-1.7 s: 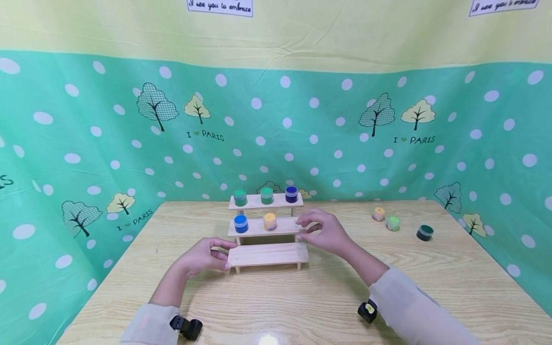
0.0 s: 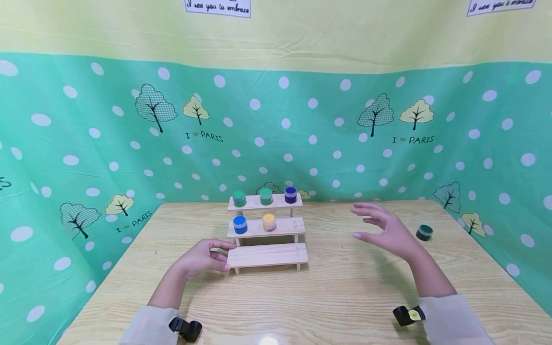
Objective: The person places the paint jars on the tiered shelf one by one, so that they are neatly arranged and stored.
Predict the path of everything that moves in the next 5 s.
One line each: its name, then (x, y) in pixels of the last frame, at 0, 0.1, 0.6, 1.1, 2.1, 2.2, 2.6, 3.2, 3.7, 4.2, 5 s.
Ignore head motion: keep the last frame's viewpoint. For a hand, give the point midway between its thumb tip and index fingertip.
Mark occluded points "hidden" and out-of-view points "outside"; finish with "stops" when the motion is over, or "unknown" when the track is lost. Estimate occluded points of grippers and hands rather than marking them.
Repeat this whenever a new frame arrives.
dark green paint jar: (424, 232) (424, 232) (424, 232) (424, 232) (424, 232) (424, 232) (424, 232) (424, 232) (424, 232) (423, 232) (411, 223)
right hand: (352, 223) (356, 223) (378, 223) (397, 222) (424, 225) (425, 225) (426, 227) (423, 231) (423, 230) (422, 230) (410, 221)

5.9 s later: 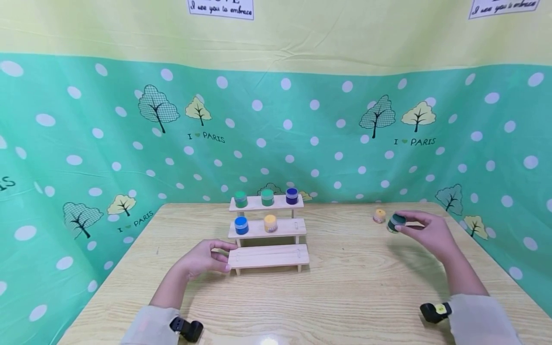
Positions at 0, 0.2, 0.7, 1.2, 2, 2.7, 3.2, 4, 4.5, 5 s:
dark green paint jar: (396, 223) (392, 222) (380, 223) (365, 224) (333, 227) (313, 221) (300, 222) stops
right hand: (397, 221) (392, 221) (379, 221) (364, 223) (331, 228) (309, 221) (296, 222) (293, 221) (303, 218) (317, 222)

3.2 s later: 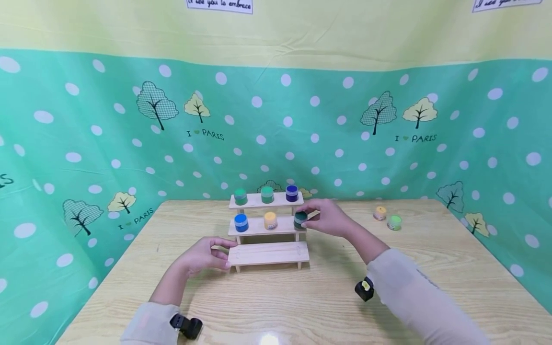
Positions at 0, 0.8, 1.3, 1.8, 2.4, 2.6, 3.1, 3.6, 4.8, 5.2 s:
right hand: (296, 220) (293, 219) (303, 216) (316, 220) (337, 219) (344, 219) (362, 219) (377, 222) (402, 223) (401, 223)

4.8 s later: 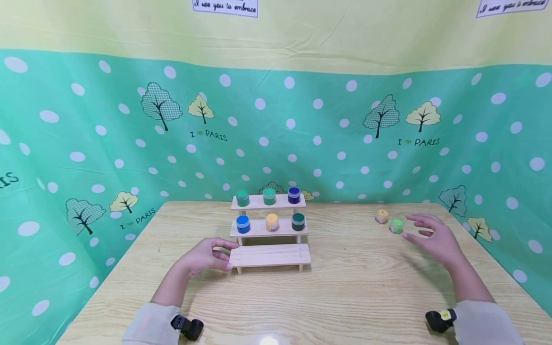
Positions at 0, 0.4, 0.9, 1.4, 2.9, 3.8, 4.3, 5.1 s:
lime green paint jar: (397, 225) (397, 225) (397, 225) (396, 225) (387, 221) (371, 220) (357, 223) (333, 231)
right hand: (405, 226) (404, 226) (397, 226) (395, 224) (385, 219) (369, 219) (355, 223) (330, 232)

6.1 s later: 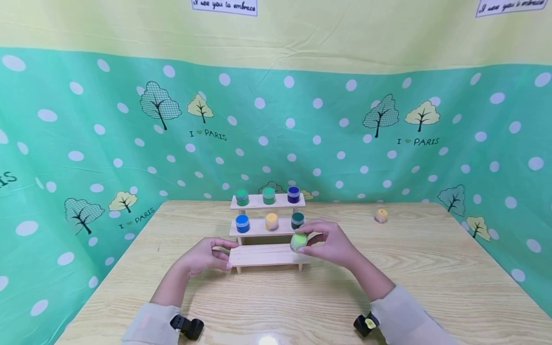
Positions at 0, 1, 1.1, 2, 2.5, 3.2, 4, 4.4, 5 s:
lime green paint jar: (298, 242) (265, 249) (263, 250) (258, 251) stops
right hand: (294, 244) (259, 252) (257, 252) (251, 254) (259, 252) (278, 248) (300, 246) (311, 243) (333, 237)

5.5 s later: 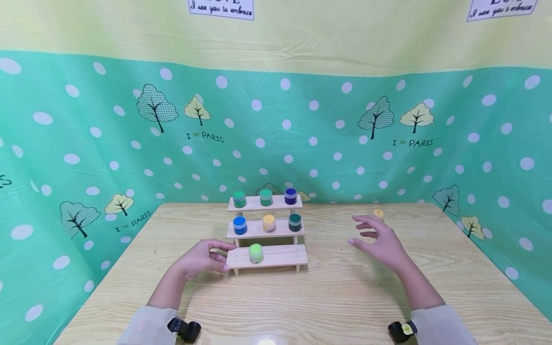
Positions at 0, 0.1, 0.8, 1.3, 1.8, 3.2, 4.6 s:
right hand: (349, 230) (352, 229) (370, 223) (378, 220) (381, 216) (375, 214) (370, 213)

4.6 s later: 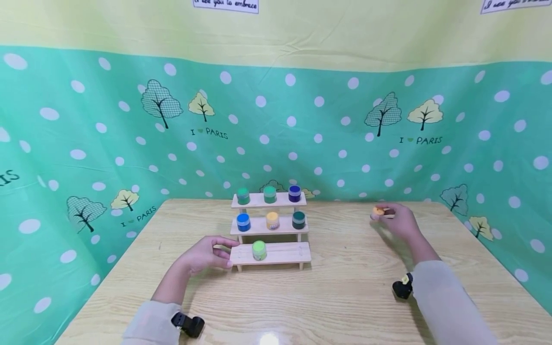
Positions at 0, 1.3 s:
pale orange paint jar: (377, 213) (363, 223)
right hand: (375, 212) (359, 224)

